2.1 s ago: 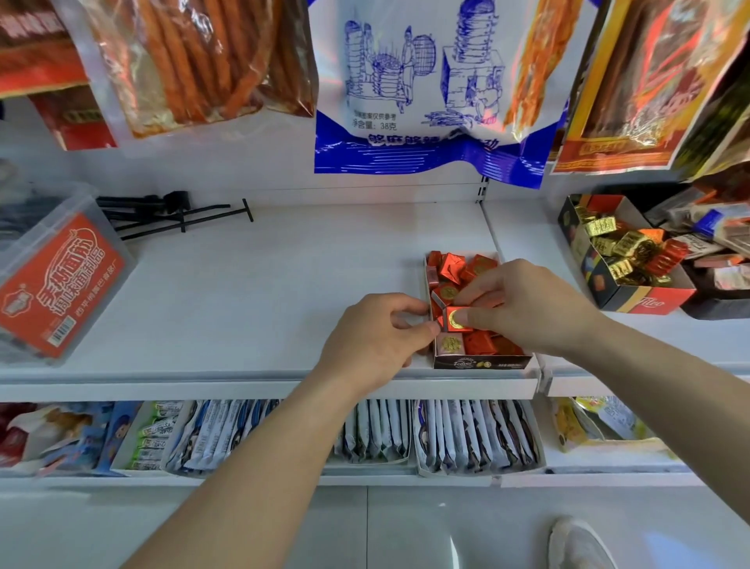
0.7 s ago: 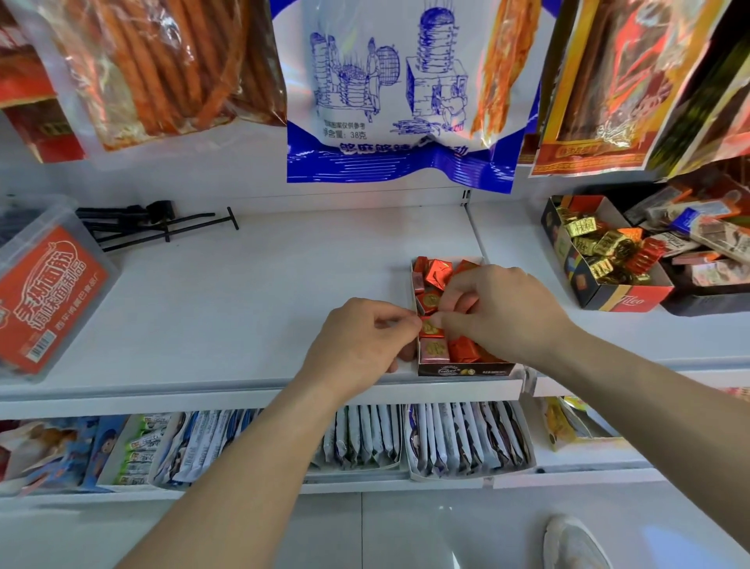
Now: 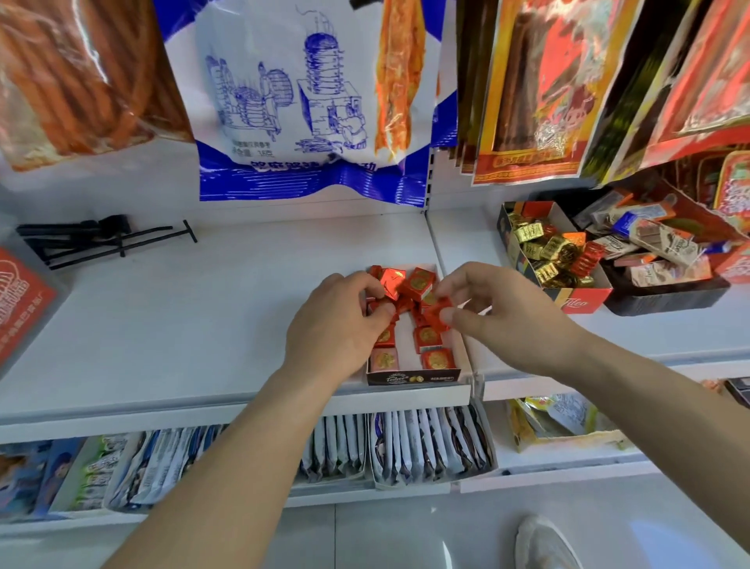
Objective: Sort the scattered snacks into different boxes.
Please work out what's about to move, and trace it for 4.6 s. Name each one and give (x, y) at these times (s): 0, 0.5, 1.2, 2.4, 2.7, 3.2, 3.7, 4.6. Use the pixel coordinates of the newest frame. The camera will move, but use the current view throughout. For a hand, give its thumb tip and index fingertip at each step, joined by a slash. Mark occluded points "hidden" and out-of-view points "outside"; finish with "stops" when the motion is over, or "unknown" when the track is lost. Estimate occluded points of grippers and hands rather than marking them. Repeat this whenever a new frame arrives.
red candy cube with gold seal: (438, 312) (440, 302) (426, 300) (478, 297) (488, 299) (479, 303) (475, 303) (400, 354)
red candy cube with gold seal: (380, 309) (387, 308) (397, 300) hidden hidden hidden hidden hidden
left hand: (395, 301)/(388, 291) (399, 306)/(400, 291) (399, 314)/(400, 275) (464, 341)/(425, 318) (447, 350)/(435, 322) (442, 327)/(432, 323) (444, 359)/(443, 347) (374, 310)/(375, 305)
right hand: (441, 307)/(436, 298) (438, 321)/(453, 301) (432, 305)/(421, 281) (470, 299)/(480, 289) (477, 302)/(488, 290) (469, 304)/(480, 292) (467, 305)/(475, 293) (399, 349)/(386, 343)

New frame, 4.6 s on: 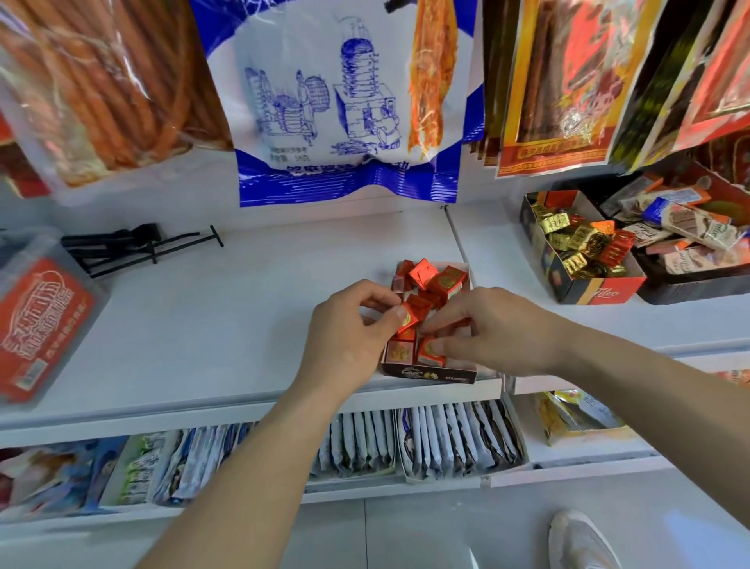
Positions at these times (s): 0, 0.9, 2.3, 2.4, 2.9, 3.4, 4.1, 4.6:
red candy cube with gold seal: hidden (470, 297) (453, 293) (454, 291) (450, 288) (449, 335) (463, 345) (460, 356)
red candy cube with gold seal: (405, 319) (413, 303) (431, 287) (430, 288) (433, 295) hidden hidden hidden
left hand: (403, 307)/(404, 302) (433, 301)/(424, 284) (434, 305)/(436, 268) (432, 303)/(434, 265) (451, 304)/(443, 272) (423, 328)/(438, 318) (437, 329)/(445, 318) (432, 341)/(444, 332)
right hand: (429, 344)/(415, 339) (481, 290)/(469, 292) (461, 286)/(454, 277) (464, 281)/(454, 275) (462, 281)/(445, 276) (448, 324)/(442, 318) (456, 336)/(447, 328) (454, 342)/(440, 338)

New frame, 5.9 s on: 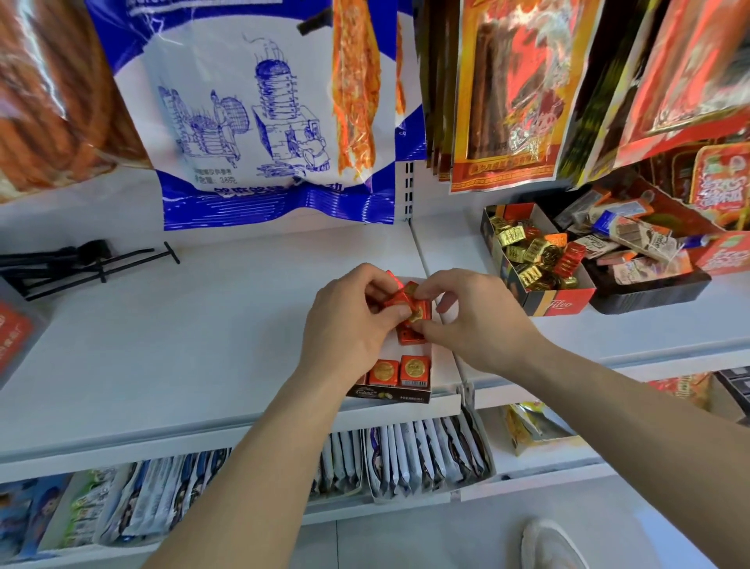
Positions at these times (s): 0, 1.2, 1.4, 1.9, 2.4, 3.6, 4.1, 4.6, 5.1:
red candy cube with gold seal: (415, 312) (389, 334) (384, 341) (385, 346) stops
red candy cube with gold seal: hidden (384, 286) (384, 286) (384, 286) (383, 284) (439, 303) (410, 306) (408, 292) (398, 300)
red candy cube with gold seal: hidden hidden hidden hidden hidden (392, 290) (380, 286) (363, 290) (365, 284)
left hand: (410, 303)/(399, 288) (356, 323)/(368, 316) (359, 332)/(366, 327) (355, 332)/(362, 327) (360, 293)/(359, 282) (378, 282)/(371, 263) (364, 287)/(387, 267) (354, 288)/(383, 269) (359, 286)/(354, 262)
right hand: (412, 321)/(411, 296) (391, 344)/(381, 317) (382, 349)/(384, 327) (382, 335)/(372, 334) (387, 282)/(386, 258) (438, 309)/(436, 283) (417, 310)/(408, 293) (413, 289)/(408, 275) (406, 301)/(401, 285)

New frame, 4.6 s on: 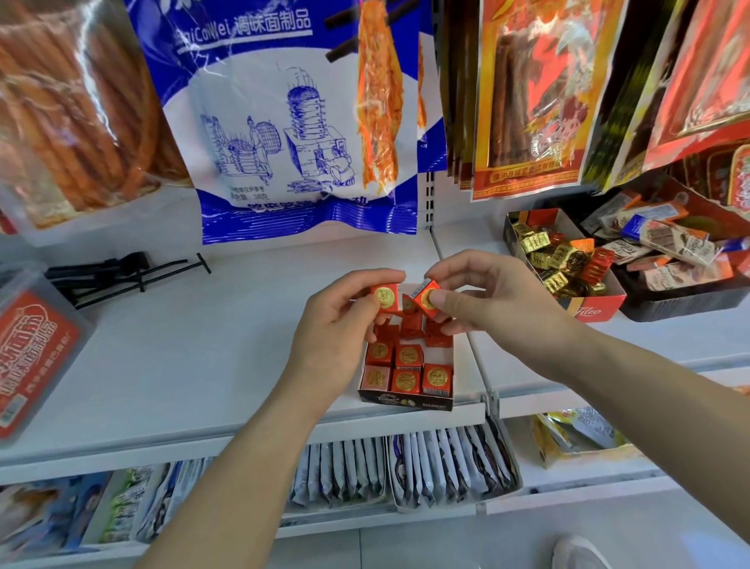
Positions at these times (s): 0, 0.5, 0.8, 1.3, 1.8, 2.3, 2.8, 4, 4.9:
red candy cube with gold seal: (430, 299) (420, 307) (419, 299) (471, 283) (476, 298) (470, 302) (469, 308) (433, 333) (429, 350)
red candy cube with gold seal: (386, 298) (388, 292) (400, 288) (407, 320) (408, 313) (415, 317) hidden hidden hidden
left hand: (376, 296)/(405, 277) (381, 294)/(376, 271) (392, 305)/(395, 280) (417, 309)/(424, 298) (395, 294)/(405, 285) (452, 325)/(420, 296) (454, 331)/(427, 315) (399, 304)/(396, 288) (397, 301)/(390, 280)
right hand: (435, 297)/(429, 283) (428, 309)/(422, 293) (427, 300)/(423, 285) (476, 283)/(474, 266) (477, 293)/(476, 282) (469, 296)/(471, 285) (469, 301)/(470, 291) (431, 328)/(422, 307) (424, 284)/(411, 278)

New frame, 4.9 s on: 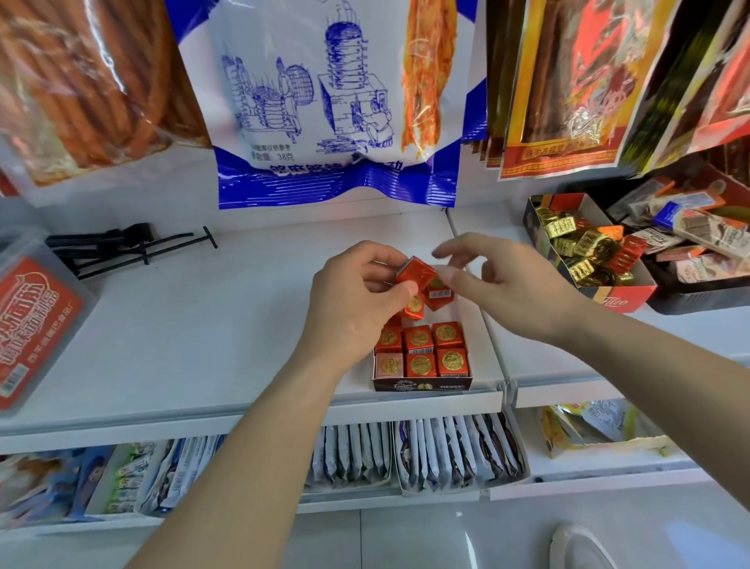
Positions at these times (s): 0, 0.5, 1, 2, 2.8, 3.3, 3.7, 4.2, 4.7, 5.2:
red candy cube with gold seal: (415, 275) (446, 272) (450, 263) (430, 281) (419, 315) stops
red candy cube with gold seal: (412, 306) (417, 290) (419, 293) hidden (393, 315) (389, 318) (388, 312) (402, 300) (417, 286) (493, 271)
left hand: (416, 282)/(410, 260) (408, 274)/(410, 249) (409, 277)/(409, 262) (422, 279)/(420, 263) (386, 296)/(400, 301) (394, 314)/(396, 306) (400, 311)/(398, 304) (403, 308)/(399, 306) (427, 296)/(421, 276) (441, 260)/(422, 260)
right hand: (445, 266)/(431, 259) (453, 263)/(442, 266) (453, 276)/(450, 261) (438, 288)/(422, 266) (414, 308)/(399, 301) (419, 306)/(407, 303) (432, 281)/(415, 288) (434, 283)/(421, 288) (435, 263)/(424, 278) (513, 258)/(497, 256)

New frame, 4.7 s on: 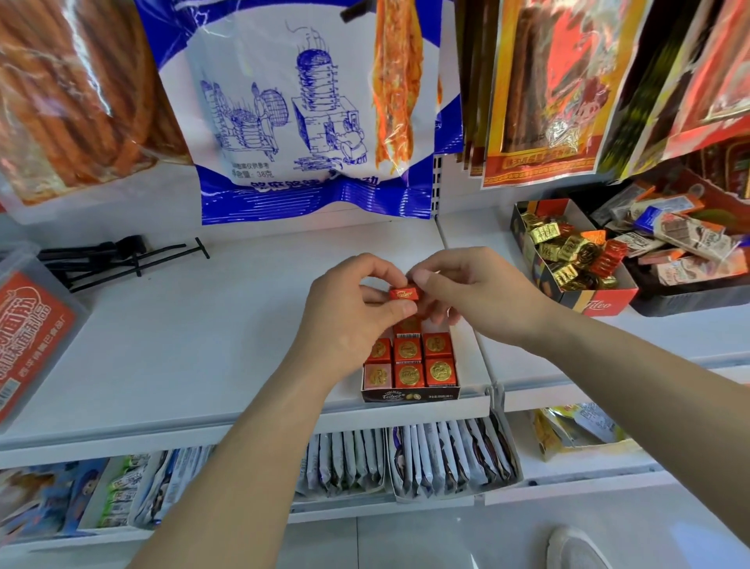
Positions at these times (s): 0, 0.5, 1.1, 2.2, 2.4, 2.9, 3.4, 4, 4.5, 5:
red candy cube with gold seal: (404, 293) (482, 276) (475, 286) (422, 266) (439, 272) (397, 287) (376, 318) stops
pale red candy cube: hidden hidden (421, 285) (380, 306) (380, 304) (349, 291) (328, 295) (363, 285) hidden hidden
left hand: (413, 303)/(407, 284) (428, 267)/(410, 268) (433, 282)/(426, 261) (376, 288)/(378, 270) (388, 293)/(383, 275) (358, 282)/(350, 279) (339, 298)/(335, 286) (360, 282)/(360, 272) (388, 280)/(382, 281) (409, 286)/(403, 277)
right hand: (420, 271)/(410, 285) (497, 264)/(481, 263) (481, 294)/(476, 269) (427, 262)/(418, 257) (443, 264)/(439, 262) (399, 277)/(398, 269) (371, 310)/(363, 310) (411, 284)/(402, 286) (412, 309)/(416, 297) (424, 292)/(437, 282)

